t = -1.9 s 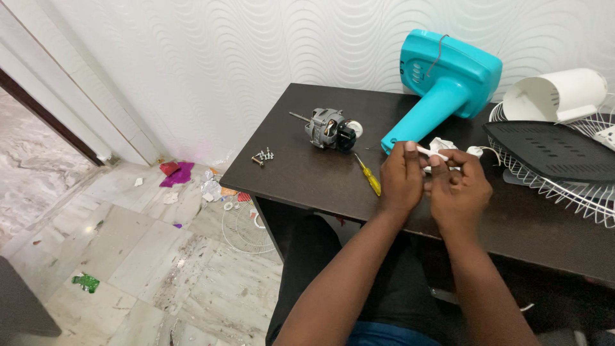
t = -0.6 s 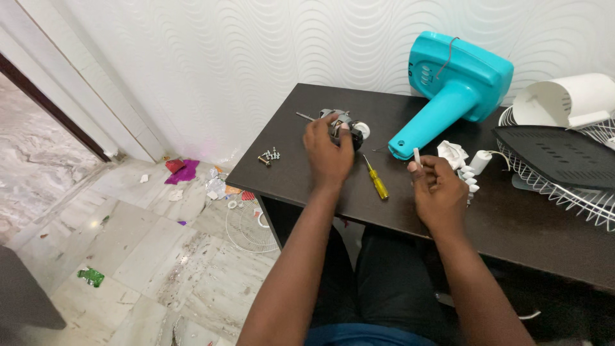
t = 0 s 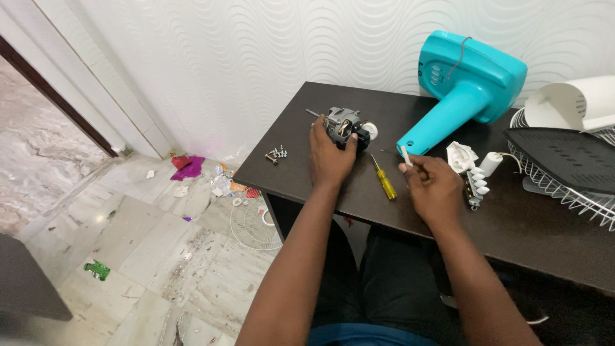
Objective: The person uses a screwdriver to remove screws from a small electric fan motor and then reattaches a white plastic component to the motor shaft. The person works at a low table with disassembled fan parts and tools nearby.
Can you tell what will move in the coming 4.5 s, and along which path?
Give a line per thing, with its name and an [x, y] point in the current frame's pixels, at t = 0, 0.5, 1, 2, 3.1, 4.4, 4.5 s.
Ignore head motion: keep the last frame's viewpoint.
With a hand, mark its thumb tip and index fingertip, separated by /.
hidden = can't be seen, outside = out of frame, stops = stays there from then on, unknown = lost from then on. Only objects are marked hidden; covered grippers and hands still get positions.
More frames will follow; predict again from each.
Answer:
gray metal fan motor: [346, 128] [349, 132] [358, 137] [366, 141] stops
white plastic pin: [406, 156] [393, 153] [395, 143] [386, 157] [378, 149] [377, 158] [377, 158]
left hand: [353, 137]/[320, 115] [359, 144]/[327, 121] [369, 147]/[338, 124] [380, 152]/[347, 127] [369, 145]/[339, 131] [366, 149]/[346, 135] [367, 149]/[346, 135]
right hand: [403, 168]/[411, 160] [383, 159]/[394, 152] [391, 158]/[400, 147] [386, 162]/[388, 153] [373, 159]/[397, 153] [374, 166]/[404, 141] [375, 165]/[405, 141]

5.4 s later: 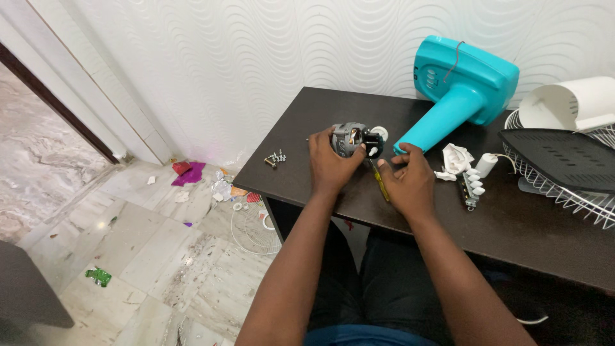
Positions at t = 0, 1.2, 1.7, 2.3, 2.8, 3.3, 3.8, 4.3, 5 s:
push-button switch assembly: [471, 187] [471, 187] [473, 176] [483, 185] [482, 184] hidden hidden hidden [525, 194]
white molded plastic cover: [456, 158] [456, 158] [456, 158] [456, 158] [454, 158] [476, 169] stops
white cylindrical capacitor: [486, 164] [486, 164] [486, 164] [486, 164] [486, 164] [501, 163] [503, 163] [506, 164] [505, 171]
small white knob with bolt: [445, 176] [445, 176] [445, 176] [445, 176] [449, 177] [453, 177] [457, 178] [455, 179] [452, 181]
left hand: [362, 146]/[334, 127] [360, 149]/[325, 125] [356, 135]/[322, 126] [370, 139]/[353, 129] [457, 184]/[446, 157] [462, 190]/[472, 171] [464, 186]/[456, 152] [459, 177]/[442, 166] [446, 171]/[428, 170]
right hand: [380, 164]/[400, 146] [408, 186]/[414, 177] [463, 183]/[474, 194] [477, 195]/[490, 182] [490, 189]/[498, 177] [494, 187]/[500, 176] [482, 190]/[487, 172] [476, 188]/[482, 174] [448, 201]/[464, 191]

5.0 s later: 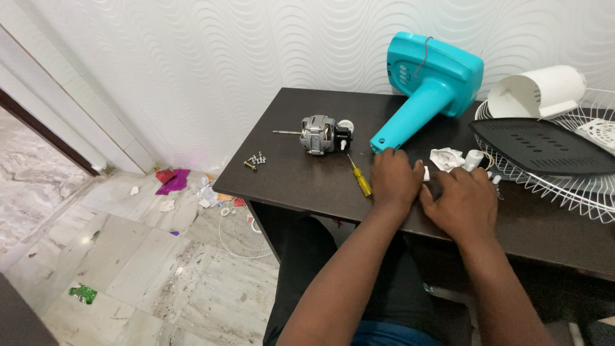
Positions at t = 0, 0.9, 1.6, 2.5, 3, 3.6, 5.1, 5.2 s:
yellow screwdriver: [360, 179] [360, 179] [360, 179] [388, 167] [412, 180] stops
flat black plate: hidden [411, 151] [365, 143] [354, 135] [357, 145] [359, 148] [352, 162] [354, 160]
push-button switch assembly: [493, 181] [480, 182] stops
left hand: [420, 164]/[404, 164] [403, 149]/[401, 149] [351, 143]/[349, 146] [344, 145]/[343, 140] [362, 157]/[359, 155] [325, 140]/[285, 132] [338, 145]/[305, 121] [338, 147]/[306, 122]
right hand: [423, 193]/[438, 182] [425, 186]/[437, 184] [413, 190]/[419, 183] [383, 178]/[392, 171] [365, 150]/[365, 152] [358, 163]/[362, 145] [356, 172]/[357, 155] [359, 169]/[360, 153]

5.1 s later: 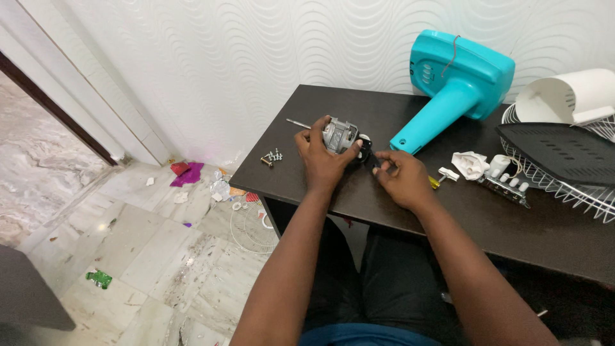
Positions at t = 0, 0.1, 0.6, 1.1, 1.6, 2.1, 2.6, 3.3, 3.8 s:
flat black plate: [372, 161] [374, 160] [381, 157] [381, 155] [390, 156] [379, 157] [378, 152] [373, 162] [373, 163]
right hand: [375, 172]/[377, 155] [379, 170]/[380, 153] [391, 161]/[388, 152] [391, 153]/[387, 148] [391, 166]/[400, 141] [387, 161]/[389, 151] [384, 164]/[384, 155] [380, 166]/[384, 147] [382, 163]/[385, 155]

